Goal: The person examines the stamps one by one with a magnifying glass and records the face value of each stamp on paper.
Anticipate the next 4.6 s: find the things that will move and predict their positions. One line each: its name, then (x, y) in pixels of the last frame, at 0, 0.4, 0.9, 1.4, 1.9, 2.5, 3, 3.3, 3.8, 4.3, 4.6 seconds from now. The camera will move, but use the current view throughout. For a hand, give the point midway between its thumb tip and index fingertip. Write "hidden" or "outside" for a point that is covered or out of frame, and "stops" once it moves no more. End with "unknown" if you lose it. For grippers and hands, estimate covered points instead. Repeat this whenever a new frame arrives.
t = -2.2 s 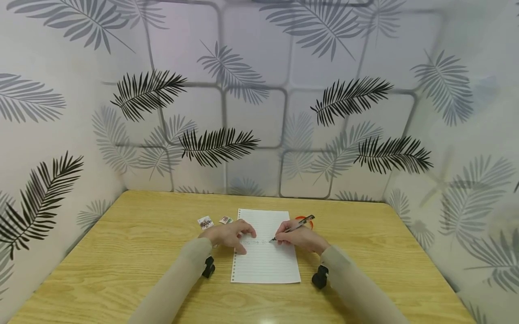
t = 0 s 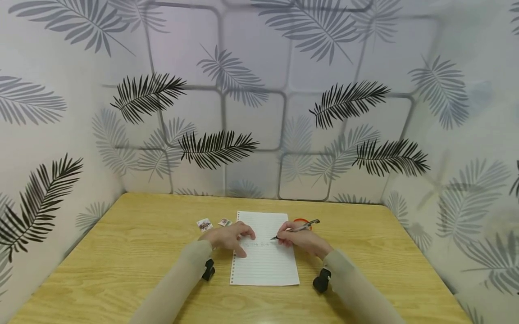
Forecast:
black and clear pen: (295, 229) (295, 230) (297, 229) (297, 239) (299, 240) (313, 237) (322, 240) stops
right hand: (278, 229) (277, 228) (277, 228) (285, 221) (288, 216) (301, 215) (310, 219) stops

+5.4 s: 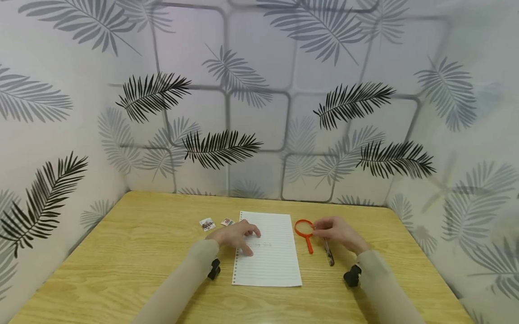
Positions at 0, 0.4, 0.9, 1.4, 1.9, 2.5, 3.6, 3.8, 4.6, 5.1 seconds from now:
red magnifying glass: (306, 234) (306, 234) (308, 234) (309, 235) (309, 234) (301, 226) (265, 228) (261, 229) (244, 230) (237, 229)
left hand: (258, 239) (257, 229) (249, 225) (237, 222) (229, 218) (215, 217) (215, 222) stops
right hand: (310, 225) (307, 234) (305, 237) (302, 239) (304, 236) (295, 228) (266, 230) (262, 231) (248, 233) (241, 231)

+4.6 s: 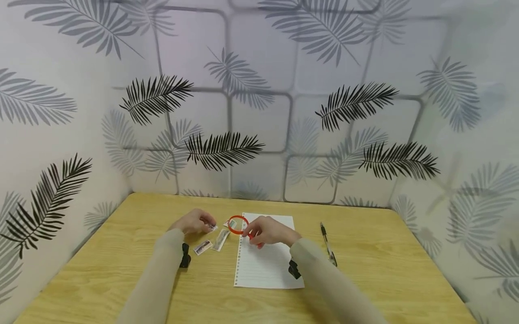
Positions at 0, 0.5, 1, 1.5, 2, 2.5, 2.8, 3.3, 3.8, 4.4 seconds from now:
red magnifying glass: (246, 231) (239, 230) (232, 231) (226, 231) (225, 233) (228, 235) (228, 236) (228, 236) (230, 232) (253, 228)
right hand: (250, 234) (243, 233) (238, 233) (231, 234) (231, 236) (234, 237) (234, 238) (233, 238) (236, 236) (253, 232)

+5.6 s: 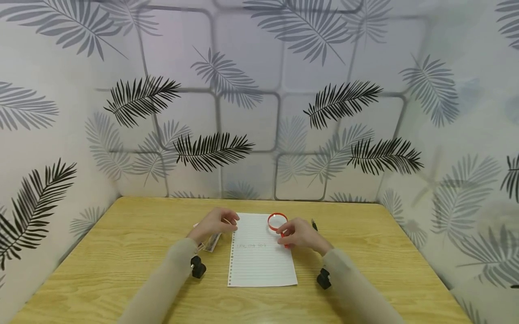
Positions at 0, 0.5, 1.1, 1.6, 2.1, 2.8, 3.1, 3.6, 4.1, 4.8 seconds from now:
black and clear pen: (315, 227) (315, 227) (315, 227) (315, 227) (315, 227) (315, 227) (312, 244) (312, 244) (308, 239) (300, 236)
red magnifying glass: (282, 230) (293, 232) (302, 234) (303, 234) (298, 232) stops
left hand: (241, 219) (250, 227) (257, 235) (257, 240) stops
right hand: (277, 232) (289, 234) (296, 235) (297, 236) (304, 228) (309, 229) (309, 230) (311, 229) (311, 227) (304, 224)

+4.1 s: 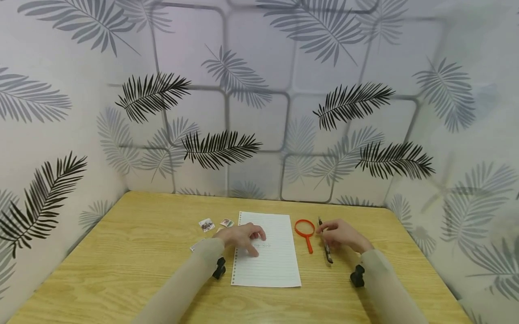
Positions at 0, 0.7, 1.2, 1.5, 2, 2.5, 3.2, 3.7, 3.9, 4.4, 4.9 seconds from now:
black and clear pen: (325, 240) (314, 236) (313, 238) (313, 235) (319, 229) (313, 227) (307, 229) (301, 231) stops
right hand: (316, 229) (309, 225) (306, 228) (305, 227) (303, 225) (297, 220) (285, 229) (283, 234) stops

